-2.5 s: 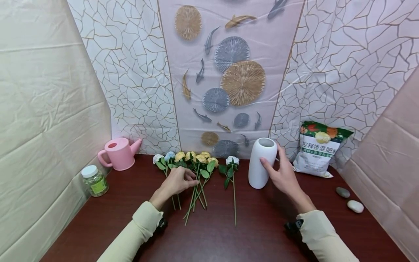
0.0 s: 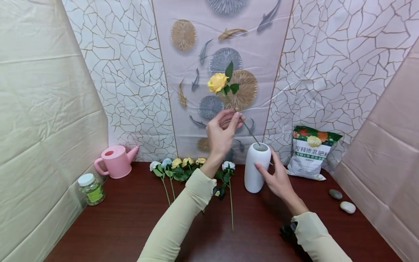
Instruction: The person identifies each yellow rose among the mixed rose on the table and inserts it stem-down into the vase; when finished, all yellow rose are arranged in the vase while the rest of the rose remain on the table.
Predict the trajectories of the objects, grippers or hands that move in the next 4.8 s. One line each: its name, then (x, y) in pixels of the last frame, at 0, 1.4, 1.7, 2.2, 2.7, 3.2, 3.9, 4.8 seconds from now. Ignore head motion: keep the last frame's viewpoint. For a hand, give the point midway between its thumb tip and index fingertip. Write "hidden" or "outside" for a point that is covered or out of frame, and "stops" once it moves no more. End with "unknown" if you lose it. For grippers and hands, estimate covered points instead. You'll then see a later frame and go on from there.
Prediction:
yellow rose: (232, 106) (269, 144) stops
yellow rose: (192, 172) (192, 172) (192, 172) (192, 172) (192, 172) (196, 179) (198, 176) (201, 161)
left hand: (242, 113) (267, 144) (266, 144) (233, 153) (200, 169) (201, 178) (200, 174) (206, 160)

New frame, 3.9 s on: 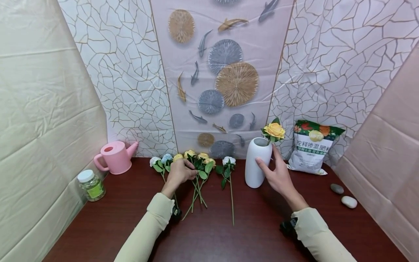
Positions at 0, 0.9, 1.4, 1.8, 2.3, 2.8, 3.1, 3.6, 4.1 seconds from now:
yellow rose: (197, 174) (200, 158) (203, 150) (211, 144) (227, 127) (237, 107) (243, 104) (251, 107) (256, 124)
left hand: (201, 170) (206, 156) (209, 150) (217, 144) (232, 127) (242, 110) (247, 107) (255, 110) (259, 124)

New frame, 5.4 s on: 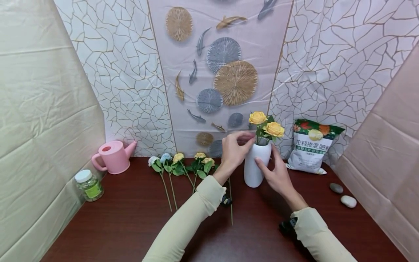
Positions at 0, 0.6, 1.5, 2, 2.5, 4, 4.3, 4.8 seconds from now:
yellow rose: (189, 178) (189, 178) (189, 178) (189, 179) (190, 178) (202, 149) (212, 143) (228, 127)
left hand: (258, 136) (232, 145) (190, 170) (194, 177) (196, 175) (210, 150) (219, 144) (235, 130)

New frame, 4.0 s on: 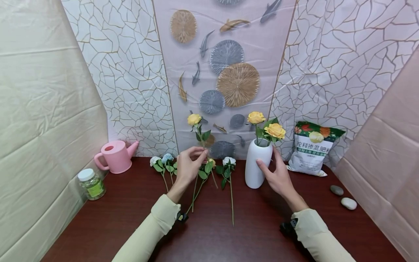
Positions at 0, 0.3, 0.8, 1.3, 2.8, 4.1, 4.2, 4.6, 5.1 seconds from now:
yellow rose: (205, 148) (215, 143) (231, 128) (232, 109) (250, 130) (251, 130) (251, 130) (258, 132) (257, 132)
left hand: (211, 150) (221, 144) (237, 131) (241, 113) (257, 134) (257, 131) (256, 130) (264, 136) (260, 137)

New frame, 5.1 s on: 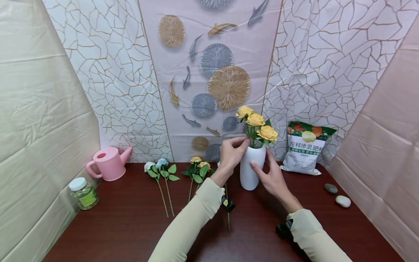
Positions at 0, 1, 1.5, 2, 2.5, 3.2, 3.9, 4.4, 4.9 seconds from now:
yellow rose: (192, 180) (192, 180) (192, 180) (192, 180) (189, 186) (188, 184) (186, 179) (188, 170) (191, 154)
left hand: (253, 139) (203, 160) (195, 175) (197, 182) (198, 183) (197, 181) (195, 174) (199, 168) (205, 153)

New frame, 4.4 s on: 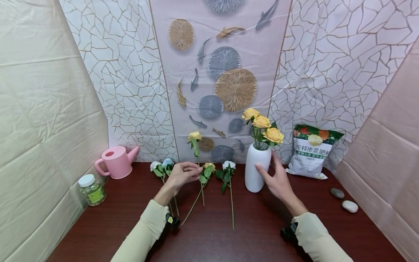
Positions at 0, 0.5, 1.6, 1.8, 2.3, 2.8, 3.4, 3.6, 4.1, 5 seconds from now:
yellow rose: (199, 167) (204, 151) (228, 119) (234, 121) (244, 127) (245, 127) (246, 132) (248, 134) stops
left hand: (205, 168) (211, 153) (236, 122) (242, 125) (250, 130) (251, 131) (252, 134) (253, 135) (253, 136) (253, 142)

